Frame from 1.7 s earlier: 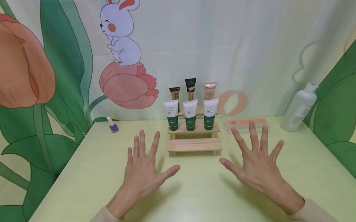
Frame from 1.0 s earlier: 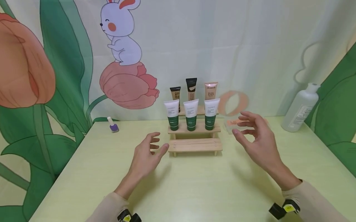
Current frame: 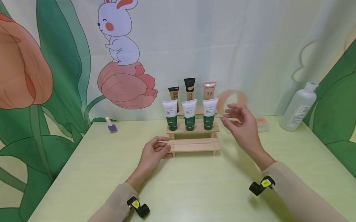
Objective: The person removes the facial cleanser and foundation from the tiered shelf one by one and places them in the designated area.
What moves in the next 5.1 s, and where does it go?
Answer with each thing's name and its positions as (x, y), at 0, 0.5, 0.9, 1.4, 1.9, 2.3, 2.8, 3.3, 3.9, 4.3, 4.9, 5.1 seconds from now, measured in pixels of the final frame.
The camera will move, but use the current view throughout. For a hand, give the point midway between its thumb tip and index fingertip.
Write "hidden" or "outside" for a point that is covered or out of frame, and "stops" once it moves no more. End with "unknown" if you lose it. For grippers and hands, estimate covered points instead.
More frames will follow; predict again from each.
white and green cleanser tube: (209, 114) (209, 114) (209, 114) (210, 114) (216, 112) (234, 111) (259, 111) (278, 115) (294, 128) (294, 138) (290, 144) (288, 145)
right hand: (221, 112) (212, 111) (208, 112) (206, 115) (212, 112) (228, 111) (251, 112) (269, 115) (283, 127) (284, 135) (279, 141) (278, 142)

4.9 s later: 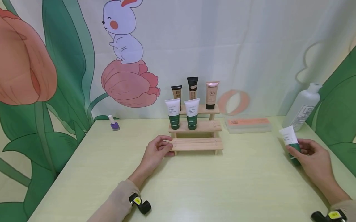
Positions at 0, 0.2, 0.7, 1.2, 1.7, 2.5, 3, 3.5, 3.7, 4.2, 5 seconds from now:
right hand: (281, 142) (280, 142) (281, 142) (284, 141) (285, 142) (286, 129) (266, 116) (241, 110) (230, 110) (211, 110) (197, 112)

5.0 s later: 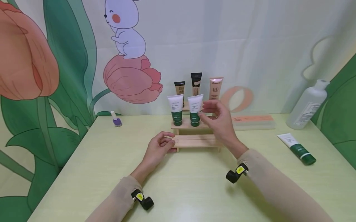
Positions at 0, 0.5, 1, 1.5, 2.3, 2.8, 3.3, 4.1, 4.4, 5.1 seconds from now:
white and green cleanser tube: (195, 110) (195, 110) (196, 111) (204, 108) (230, 106) (247, 105) (260, 105) (267, 117) (270, 124) (275, 141)
right hand: (200, 109) (194, 110) (195, 111) (202, 109) (225, 107) (241, 106) (253, 107) (260, 118) (262, 124) (268, 138)

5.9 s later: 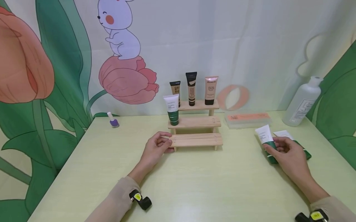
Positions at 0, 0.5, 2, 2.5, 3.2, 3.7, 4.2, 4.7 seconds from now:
right hand: (261, 139) (259, 140) (265, 132) (242, 119) (199, 109) (186, 107) (180, 107) (175, 108)

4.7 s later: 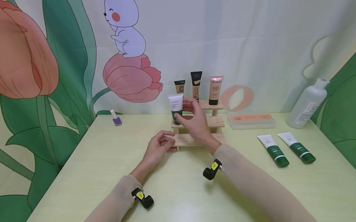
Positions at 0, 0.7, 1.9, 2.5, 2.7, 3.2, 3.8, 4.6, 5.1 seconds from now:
white and green cleanser tube: (176, 109) (177, 109) (205, 97) (238, 90) (246, 92) (250, 110) (248, 132) (247, 142) (247, 146)
right hand: (179, 108) (178, 109) (204, 99) (234, 92) (240, 93) (245, 110) (244, 130) (242, 137) (241, 140)

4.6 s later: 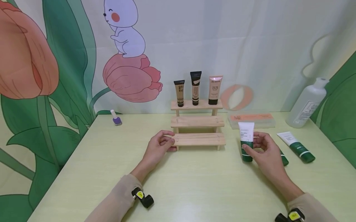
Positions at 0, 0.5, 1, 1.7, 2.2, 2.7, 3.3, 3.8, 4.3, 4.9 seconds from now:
white and green cleanser tube: (246, 142) (246, 146) (245, 148) (249, 150) stops
pink BB cream tube: (215, 90) (215, 90) (215, 90) (215, 90) (215, 90) (215, 90) (215, 90) (214, 90) (216, 91) (233, 89)
right hand: (242, 137) (241, 139) (241, 140) (246, 139) (245, 127) (228, 102) (213, 89) (211, 90) (214, 91) (229, 89)

